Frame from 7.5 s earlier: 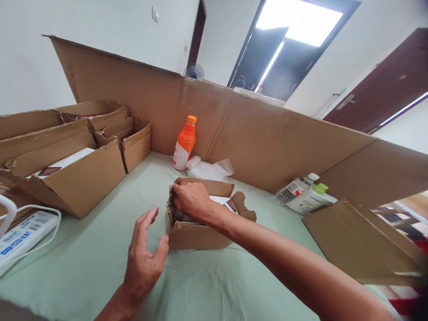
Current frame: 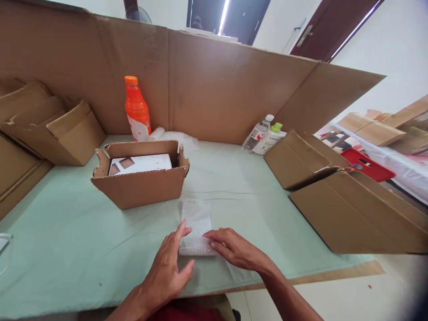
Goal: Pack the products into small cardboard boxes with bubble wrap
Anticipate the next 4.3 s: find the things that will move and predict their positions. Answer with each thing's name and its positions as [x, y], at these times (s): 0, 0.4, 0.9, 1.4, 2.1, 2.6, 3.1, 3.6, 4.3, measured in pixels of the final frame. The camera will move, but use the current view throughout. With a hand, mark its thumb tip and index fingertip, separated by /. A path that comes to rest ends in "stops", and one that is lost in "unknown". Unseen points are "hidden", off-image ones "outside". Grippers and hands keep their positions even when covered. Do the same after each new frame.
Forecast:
small cardboard box with white product: [142, 177] [142, 177] [142, 177] [142, 177] [142, 177] [142, 177] [142, 177] [142, 177] [222, 193]
bubble wrap sheet: [197, 228] [196, 228] [190, 239] [181, 240] [194, 163] [176, 156] [174, 161] stops
left hand: [184, 256]/[183, 221] [183, 235]/[181, 212] [177, 250]/[181, 226] [172, 247]/[167, 215] [160, 204]/[162, 196] [160, 208]/[163, 199] [162, 208]/[166, 200] [120, 213]/[116, 202] [182, 195]/[172, 181]
right hand: [211, 240]/[200, 239] [209, 252]/[202, 236] [200, 242]/[193, 235] [190, 238]/[191, 234] [209, 158]/[208, 148] [180, 145]/[176, 147] [176, 154]/[175, 157] [197, 180]/[196, 170] [239, 230]/[253, 204]

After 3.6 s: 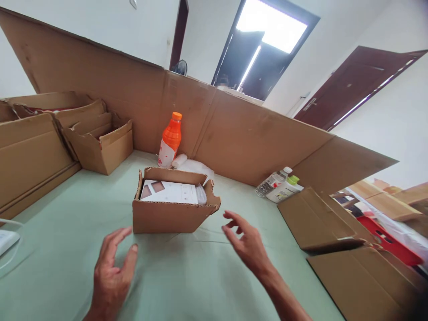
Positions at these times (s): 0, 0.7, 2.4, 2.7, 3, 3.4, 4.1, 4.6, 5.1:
small cardboard box with white product: [173, 202] [241, 243] [289, 214] stops
small cardboard box with red and beige snack packets: [105, 145] [105, 145] [105, 145] [105, 145] [105, 145] [117, 142] [138, 229] [182, 207] [187, 218]
left hand: [138, 241]/[135, 226] [200, 234]/[189, 214] unknown
right hand: [222, 223]/[220, 211] [259, 297]/[273, 265] [295, 259]/[299, 248] [236, 251]/[232, 241] unknown

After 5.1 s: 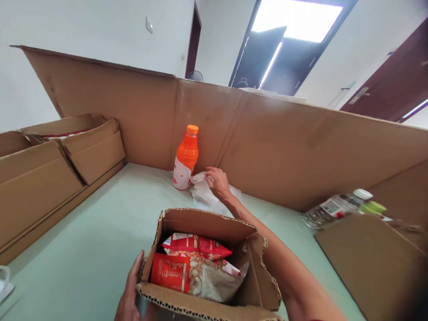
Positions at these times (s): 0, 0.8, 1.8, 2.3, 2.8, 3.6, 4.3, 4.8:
small cardboard box with red and beige snack packets: [207, 267] [188, 256] [209, 259] [216, 269] stops
bubble wrap sheet: [200, 178] [275, 305] outside outside outside outside outside outside
left hand: [154, 286]/[141, 254] [153, 295]/[142, 255] [167, 274]/[153, 239] outside outside outside outside outside
right hand: [209, 177]/[206, 176] [294, 306]/[280, 281] [256, 310]/[240, 278] outside outside outside outside outside

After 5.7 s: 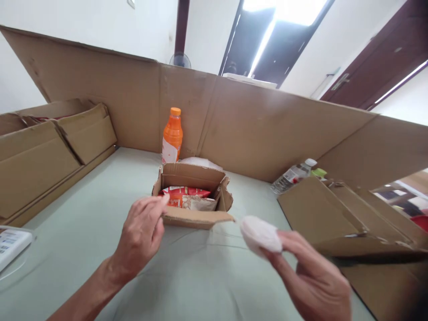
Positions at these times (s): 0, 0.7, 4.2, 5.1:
small cardboard box with red and beige snack packets: [193, 198] [371, 294] stops
bubble wrap sheet: [261, 235] [183, 201] hidden hidden
small cardboard box with red snack packets: [33, 165] [33, 165] [33, 165] [108, 207]
left hand: [159, 214]/[169, 192] [153, 217]/[157, 194] [77, 202]/[80, 184] [72, 218]/[92, 198]
right hand: [264, 244]/[260, 242] [198, 196]/[194, 198] unknown

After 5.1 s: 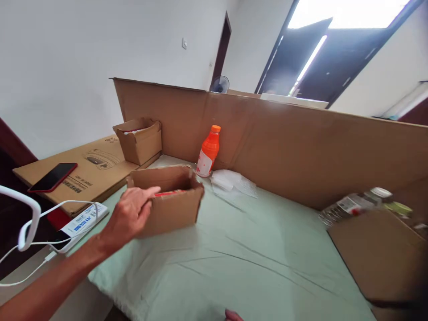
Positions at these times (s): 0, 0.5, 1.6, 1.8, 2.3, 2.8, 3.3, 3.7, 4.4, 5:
small cardboard box with red snack packets: [166, 200] [214, 246] [196, 205] [197, 204] [202, 204] stops
bubble wrap sheet: hidden hidden [242, 190] [254, 202] [245, 277] [230, 306] [224, 299] [222, 286] [217, 297] [211, 305]
left hand: [149, 201]/[161, 190] [167, 241]/[164, 211] [179, 222]/[170, 210] [180, 220]/[171, 209] [178, 278]/[177, 249] outside outside [201, 297]/[210, 275] [197, 311]/[208, 287] [195, 302]/[203, 280]

